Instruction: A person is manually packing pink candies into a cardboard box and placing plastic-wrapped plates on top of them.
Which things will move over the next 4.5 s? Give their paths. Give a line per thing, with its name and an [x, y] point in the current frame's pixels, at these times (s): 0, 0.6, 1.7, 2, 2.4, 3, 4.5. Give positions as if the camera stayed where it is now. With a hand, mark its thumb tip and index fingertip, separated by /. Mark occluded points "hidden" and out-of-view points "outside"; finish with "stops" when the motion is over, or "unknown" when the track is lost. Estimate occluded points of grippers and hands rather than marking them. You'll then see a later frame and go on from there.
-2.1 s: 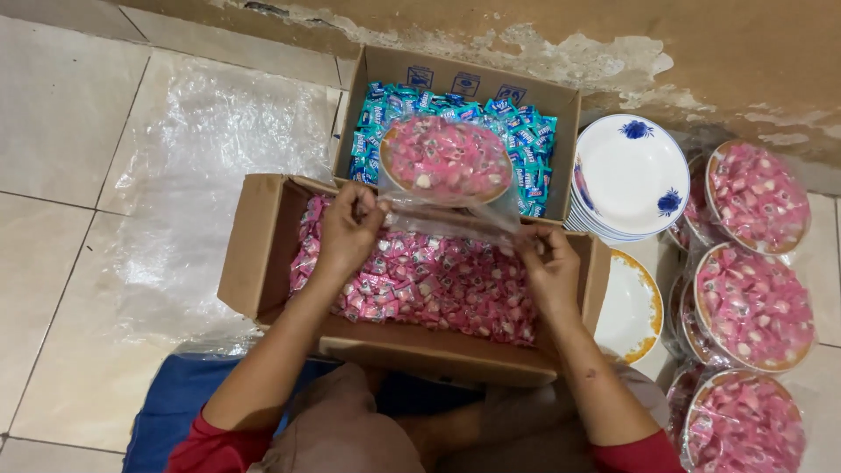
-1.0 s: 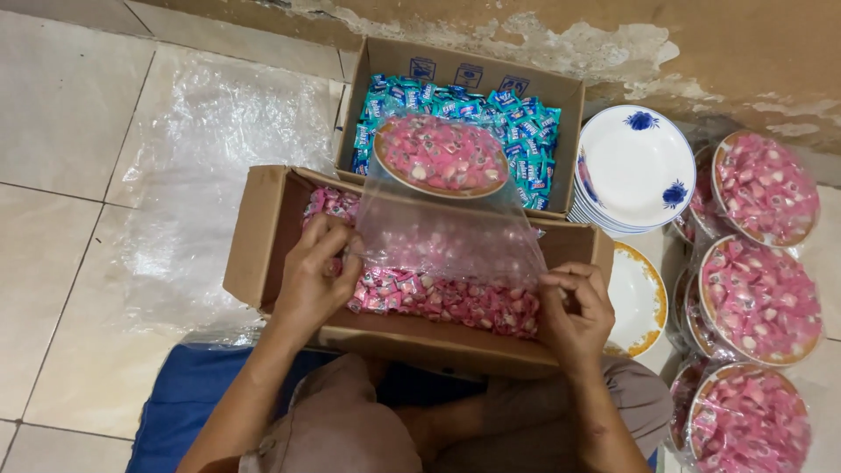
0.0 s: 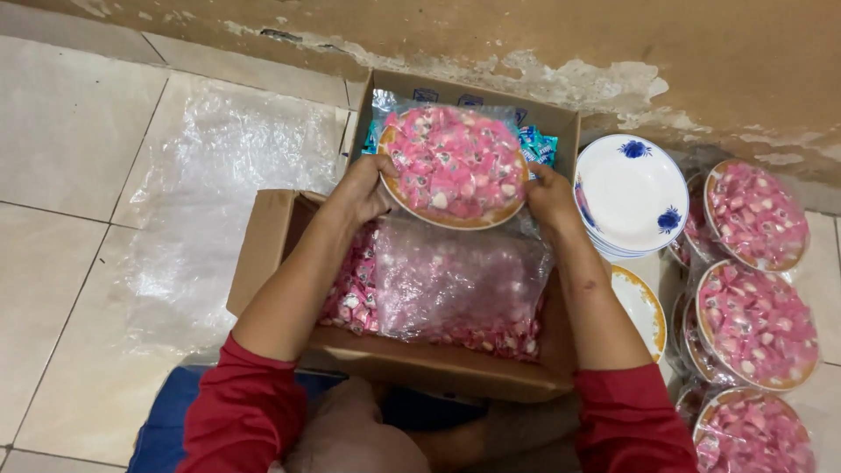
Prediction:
plastic-wrapped plate of pink candies: [453, 167] [467, 163] [477, 196] [477, 199] [492, 183] outside [770, 448]
left hand: [391, 170]/[399, 162] [406, 207]/[399, 177] [411, 227]/[430, 202] [410, 222]/[430, 197] [437, 235]/[453, 206] [402, 255]/[422, 242] [388, 259]/[407, 249]
right hand: [526, 186]/[522, 167] [579, 229]/[520, 188] [572, 217]/[549, 202] [575, 220]/[533, 204] [579, 252]/[567, 256] outside [767, 421]/[828, 428]

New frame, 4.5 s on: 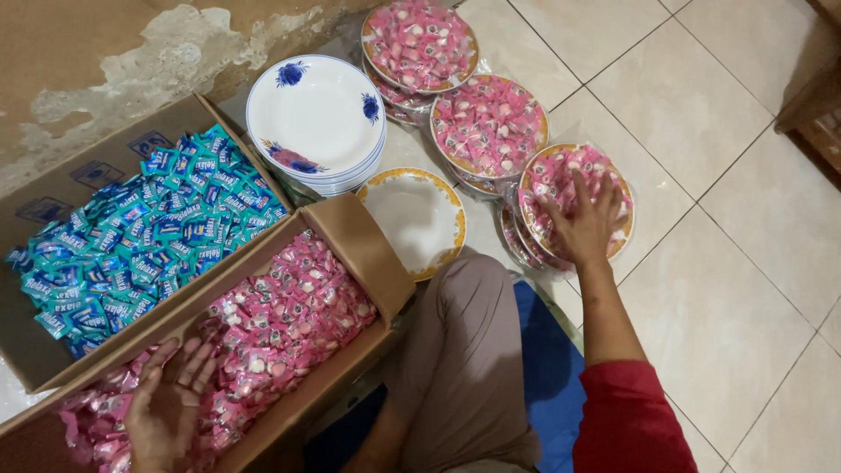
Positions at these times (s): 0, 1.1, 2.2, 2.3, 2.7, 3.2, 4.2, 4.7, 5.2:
white plate with orange rim: [411, 223] [418, 211] [211, 158] [197, 180] [182, 200] [182, 211] [185, 202] [185, 206] [171, 201]
clear plastic bag: outside outside outside outside outside outside outside outside [75, 251]
left hand: [154, 374]/[173, 343] [174, 354]/[173, 336] [164, 349]/[159, 333] [165, 349]/[160, 334] [153, 344]/[148, 329] outside outside outside [113, 234]/[96, 231]
right hand: [539, 201]/[574, 169] [451, 218]/[467, 198] [267, 156]/[282, 125] [244, 165]/[258, 139] [226, 198]/[252, 170] [245, 216]/[253, 192] [249, 217]/[256, 201] [229, 212]/[238, 197] [203, 262]/[193, 249]

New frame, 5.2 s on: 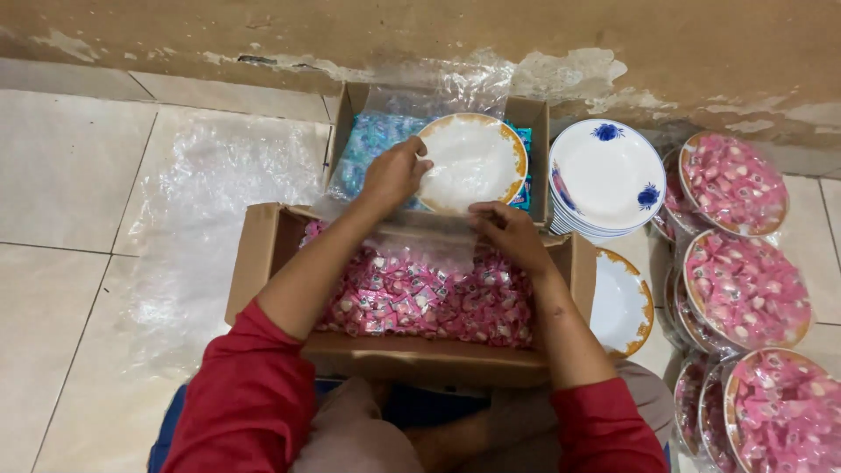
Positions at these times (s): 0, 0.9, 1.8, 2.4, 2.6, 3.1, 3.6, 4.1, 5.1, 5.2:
white plate with orange rim: [470, 164] [470, 164] [470, 164] [470, 164] [470, 164] [470, 164] [470, 164] [479, 156] [467, 269] [465, 255]
clear plastic bag: [418, 164] [424, 168] [418, 178] [428, 215] [410, 216] [417, 183] [431, 162] [430, 155] [460, 160] [452, 157]
left hand: [428, 165]/[421, 156] [364, 224]/[367, 216] [363, 223]/[360, 215] [361, 205]/[362, 198] [354, 193]/[356, 185] [351, 192]/[346, 175] [367, 196]/[381, 167] [365, 195]/[368, 157] [393, 195]/[411, 154] [395, 202]/[407, 171]
right hand: [470, 225]/[467, 211] [483, 238]/[480, 226] [475, 233]/[473, 229] [495, 210]/[490, 213] [471, 247]/[470, 247] [496, 201]/[517, 187] [519, 174]/[513, 149] [519, 158]/[536, 152] [526, 224]/[536, 182] [536, 223]/[540, 194]

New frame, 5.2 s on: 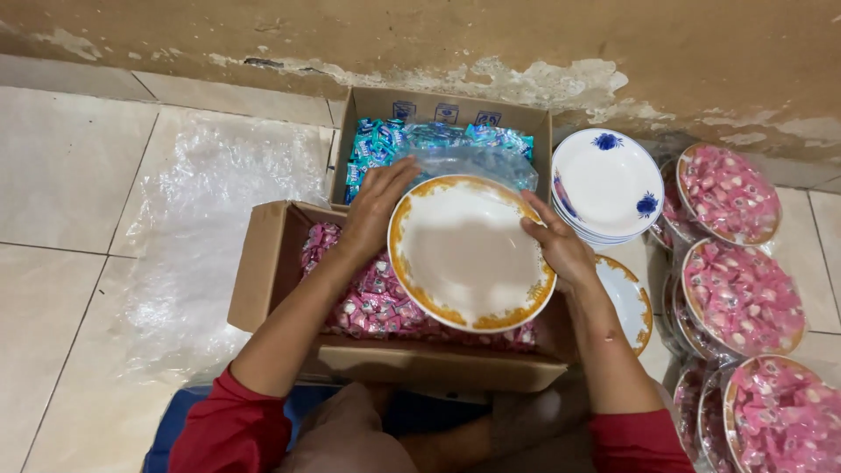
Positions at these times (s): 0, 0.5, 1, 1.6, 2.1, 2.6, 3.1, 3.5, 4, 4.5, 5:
white plate with orange rim: [472, 254] [469, 186] [462, 166] [454, 174] [448, 178] [453, 155] [446, 166] stops
clear plastic bag: [468, 154] [450, 139] [455, 152] [454, 180] [450, 187] [452, 157] [444, 174] [441, 172] [438, 178] stops
left hand: [409, 198]/[422, 168] [402, 186]/[398, 166] [401, 183]/[407, 167] [390, 167]/[392, 161] [408, 174]/[405, 171] [399, 129]/[403, 128] [396, 173]/[389, 156] [400, 178]/[421, 151] [399, 265]/[410, 266] [402, 261]/[408, 249] [402, 253]/[410, 238]
right hand: [543, 222]/[547, 195] [529, 197]/[557, 185] [509, 165]/[509, 173] [526, 179]/[534, 172] [498, 192]/[498, 187] [514, 149]/[510, 153] [497, 182]/[506, 167] [473, 198]/[465, 154] [473, 274]/[480, 280] [467, 286]/[459, 273] [470, 248]/[464, 242]

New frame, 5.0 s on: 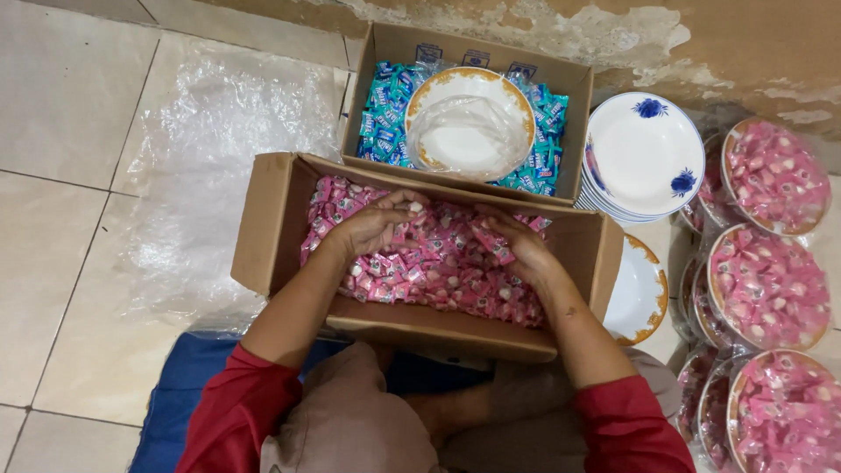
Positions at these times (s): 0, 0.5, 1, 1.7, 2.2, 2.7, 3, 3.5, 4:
handful of pink candies: [409, 219] [412, 225] [412, 228] [434, 193] [442, 135] stops
handful of pink candies: [493, 239] [495, 246] [490, 248] [505, 223] [462, 143] stops
left hand: [415, 216]/[424, 200] [413, 206]/[425, 198] [417, 212]/[425, 199] [438, 182]/[452, 167] [399, 229]/[412, 233] [403, 229]/[413, 222] [394, 191]/[414, 203] [394, 193]/[413, 203] [419, 219]/[430, 223]
right hand: [489, 215]/[482, 207] [491, 211]/[476, 207] [501, 209]/[472, 212] [503, 202]/[491, 181] [480, 236]/[462, 232] [477, 257]/[473, 245] [490, 229]/[480, 218] [491, 225]/[478, 212] [497, 249]/[480, 241]

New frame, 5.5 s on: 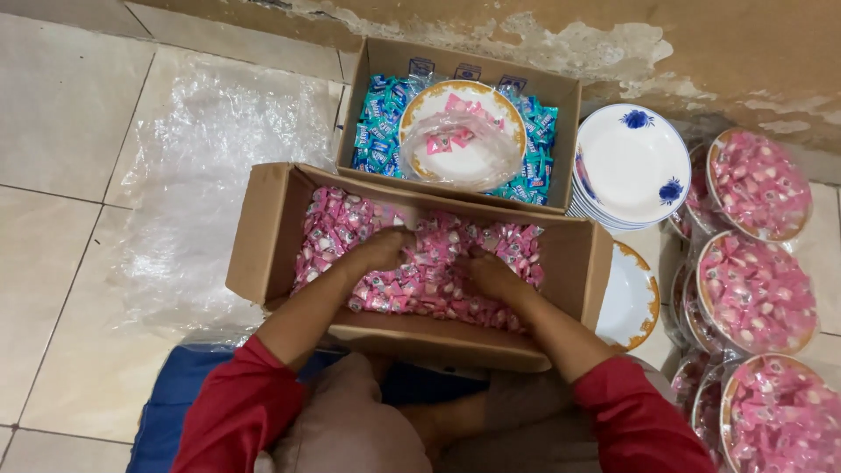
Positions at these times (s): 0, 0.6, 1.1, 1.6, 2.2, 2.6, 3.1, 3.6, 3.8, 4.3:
left hand: [406, 259]/[415, 253] [402, 224]/[408, 212] [408, 228]/[408, 218] [456, 150]/[463, 128] [412, 250]/[421, 235] [406, 195]/[414, 197] [405, 201]/[415, 202] [455, 180]/[472, 164] [456, 154]/[463, 117] [410, 267]/[421, 264]
right hand: [463, 284]/[456, 266] [487, 216]/[478, 222] [479, 260]/[469, 238] [500, 152]/[503, 121] [466, 268]/[468, 265] [489, 218]/[482, 226] [469, 263]/[469, 241] [503, 184]/[490, 179] [501, 146]/[510, 123] [461, 295]/[451, 270]

